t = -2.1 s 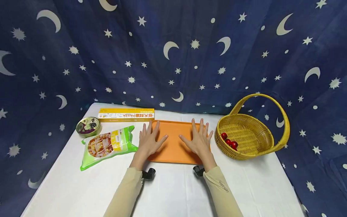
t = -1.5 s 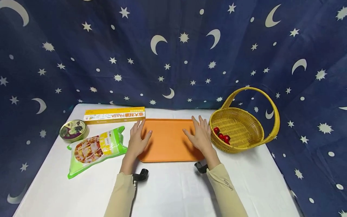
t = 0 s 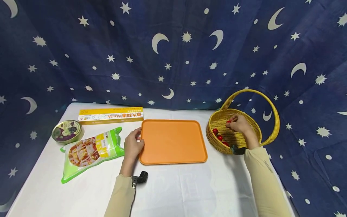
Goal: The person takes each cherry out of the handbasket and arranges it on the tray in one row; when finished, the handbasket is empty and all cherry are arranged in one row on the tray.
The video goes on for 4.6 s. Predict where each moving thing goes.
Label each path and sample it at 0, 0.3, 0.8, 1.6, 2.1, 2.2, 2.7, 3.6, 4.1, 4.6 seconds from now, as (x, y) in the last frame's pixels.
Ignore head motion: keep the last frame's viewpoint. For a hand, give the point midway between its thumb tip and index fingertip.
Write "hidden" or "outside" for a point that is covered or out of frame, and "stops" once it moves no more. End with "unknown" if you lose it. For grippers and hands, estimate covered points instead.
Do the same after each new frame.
dark red cherry: (229, 122) (212, 115) (165, 125) (155, 128) stops
red cherry: (215, 131) (215, 131) (215, 131) (215, 131) (215, 131) (215, 131) (215, 131) (215, 131) (214, 130) (202, 127)
right hand: (227, 123) (212, 116) (166, 126) (156, 130) (167, 122) (174, 119) (215, 119) (220, 130) (214, 130) (214, 129)

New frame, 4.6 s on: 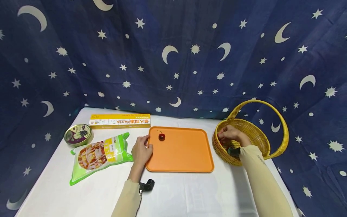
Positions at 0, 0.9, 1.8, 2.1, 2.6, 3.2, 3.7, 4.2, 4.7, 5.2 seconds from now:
red cherry: (208, 135) (186, 128) (169, 135) stops
right hand: (221, 137) (187, 130) (170, 137) (170, 137) (169, 138) (175, 136) (207, 123) (222, 139) (221, 143) (221, 143)

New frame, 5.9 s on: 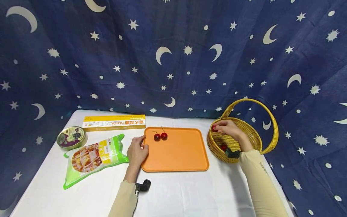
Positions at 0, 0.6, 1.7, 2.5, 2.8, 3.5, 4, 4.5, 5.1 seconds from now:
red cherry: (215, 128) (175, 133) (170, 136) stops
right hand: (215, 127) (176, 132) (172, 134) (176, 133) (176, 134) (172, 134) (189, 128) (225, 136) (226, 148)

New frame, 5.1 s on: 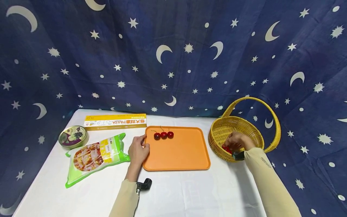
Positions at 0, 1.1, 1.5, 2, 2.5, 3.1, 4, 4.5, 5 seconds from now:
dark red cherry: (226, 146) (197, 124) (181, 131) (178, 133) stops
right hand: (227, 147) (198, 122) (181, 131) (179, 133) (178, 135) (183, 132) (219, 130) (229, 147) (228, 152)

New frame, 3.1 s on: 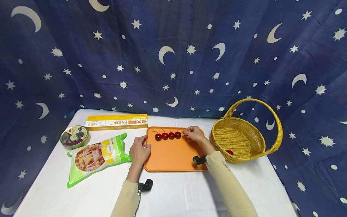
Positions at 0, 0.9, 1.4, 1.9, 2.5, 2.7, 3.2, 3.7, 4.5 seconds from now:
red cherry: (230, 153) (230, 153) (230, 153) (229, 147) (228, 139) (223, 133) (200, 129) (186, 135) (185, 136)
right hand: (185, 133) (221, 131) (230, 148) (229, 153) (228, 138) (224, 133) (201, 128) (188, 133) (189, 133)

